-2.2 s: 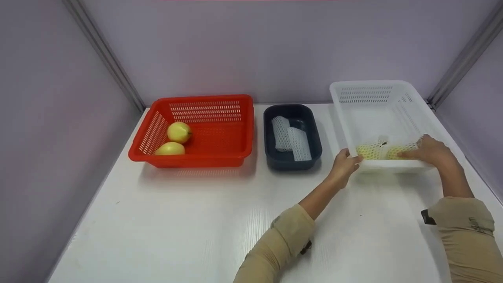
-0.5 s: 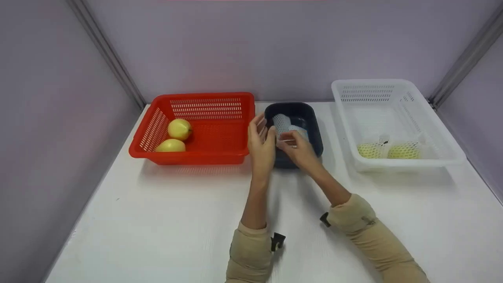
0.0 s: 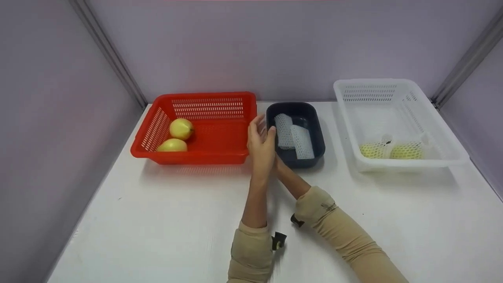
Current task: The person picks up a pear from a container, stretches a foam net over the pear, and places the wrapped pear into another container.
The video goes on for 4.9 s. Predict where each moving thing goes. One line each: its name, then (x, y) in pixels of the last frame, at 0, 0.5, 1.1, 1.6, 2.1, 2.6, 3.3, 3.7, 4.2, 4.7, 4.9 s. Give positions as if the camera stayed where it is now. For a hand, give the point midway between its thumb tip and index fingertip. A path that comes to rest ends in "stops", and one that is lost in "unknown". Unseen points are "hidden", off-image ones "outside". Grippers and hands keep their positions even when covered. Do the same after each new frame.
yellow pear: (173, 147) (173, 147) (173, 147) (174, 146) (174, 145) (176, 135) (203, 124) (223, 125) (255, 129) (275, 132) (281, 130)
left hand: (267, 121) (238, 108) (188, 135) unknown

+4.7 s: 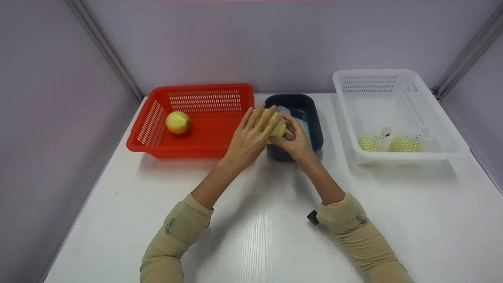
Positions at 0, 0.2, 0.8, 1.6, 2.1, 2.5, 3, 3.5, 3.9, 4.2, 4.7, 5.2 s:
yellow pear: (270, 125) (276, 123) (288, 127) (295, 148) (293, 167) (293, 175) stops
left hand: (273, 125) (279, 129) (279, 128) (288, 148) (289, 167) (289, 175) (292, 177) (291, 177) (291, 177) (292, 177) (293, 178) (290, 158)
right hand: (273, 125) (281, 124) (296, 128) (301, 147) (296, 167) (295, 175) (297, 177) (295, 176) (295, 175) (294, 175) (294, 176) (296, 169)

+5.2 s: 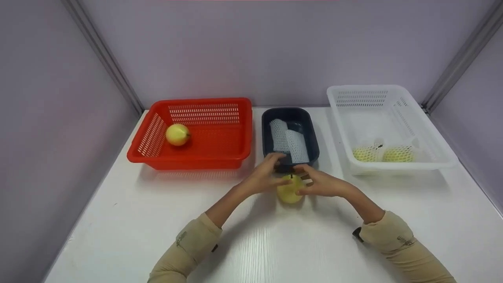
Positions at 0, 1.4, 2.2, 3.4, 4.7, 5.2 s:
white foam net sleeve: (297, 146) (294, 142) (298, 139) (308, 133) (301, 135) (296, 142)
left hand: (288, 168) (268, 156) (268, 156) (283, 150) stops
right hand: (294, 179) (289, 146) (305, 138) (312, 138) (304, 141) (305, 143)

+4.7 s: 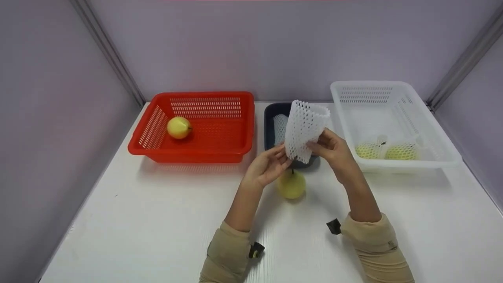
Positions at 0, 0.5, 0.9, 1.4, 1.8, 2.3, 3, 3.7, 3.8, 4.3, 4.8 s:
white foam net sleeve: (304, 130) (298, 137) (286, 142) (294, 142) (294, 148) (295, 152) (293, 166) stops
left hand: (285, 143) (285, 144) (285, 145) (279, 143) (278, 146) (280, 149) (279, 165) (284, 170) (286, 172) stops
right hand: (306, 137) (307, 138) (303, 145) (310, 141) (309, 145) (305, 150) (301, 165) (302, 167) (302, 166) (297, 171) (293, 174)

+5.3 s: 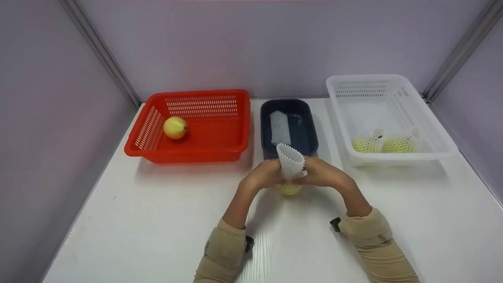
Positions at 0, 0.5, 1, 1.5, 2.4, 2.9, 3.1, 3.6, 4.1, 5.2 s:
yellow pear: (289, 183) (289, 183) (290, 182) (291, 182) (291, 183) (292, 182) (292, 182) (293, 178) (299, 143) (304, 133)
white foam net sleeve: (291, 167) (288, 170) (287, 173) (287, 173) (292, 173) (291, 176) (291, 176) (293, 173) (302, 137) (304, 128)
left hand: (288, 173) (282, 182) (282, 184) (287, 181) (289, 181) (284, 185) (284, 186) (285, 181) (288, 144) (294, 139)
right hand: (290, 173) (292, 177) (292, 179) (292, 174) (295, 178) (297, 180) (296, 181) (296, 176) (307, 146) (309, 140)

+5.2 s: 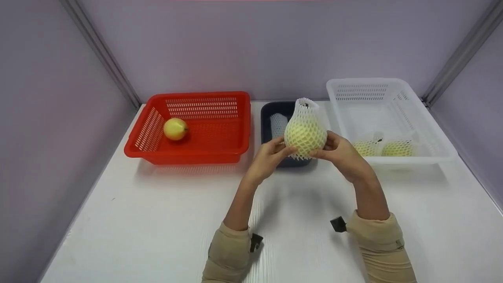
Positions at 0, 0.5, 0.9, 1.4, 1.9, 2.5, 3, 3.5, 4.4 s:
yellow pear: (305, 136) (305, 136) (307, 132) (308, 132) (301, 136) (299, 141) (298, 144) (303, 144) (298, 145)
white foam net sleeve: (305, 130) (305, 131) (307, 127) (308, 126) (300, 131) (299, 138) (298, 143) (302, 140) (297, 141)
left hand: (295, 142) (293, 142) (288, 133) (287, 132) (295, 137) (293, 142) stops
right hand: (309, 143) (309, 141) (314, 134) (326, 127) (320, 134) (317, 133) (312, 141) (306, 134) (307, 133)

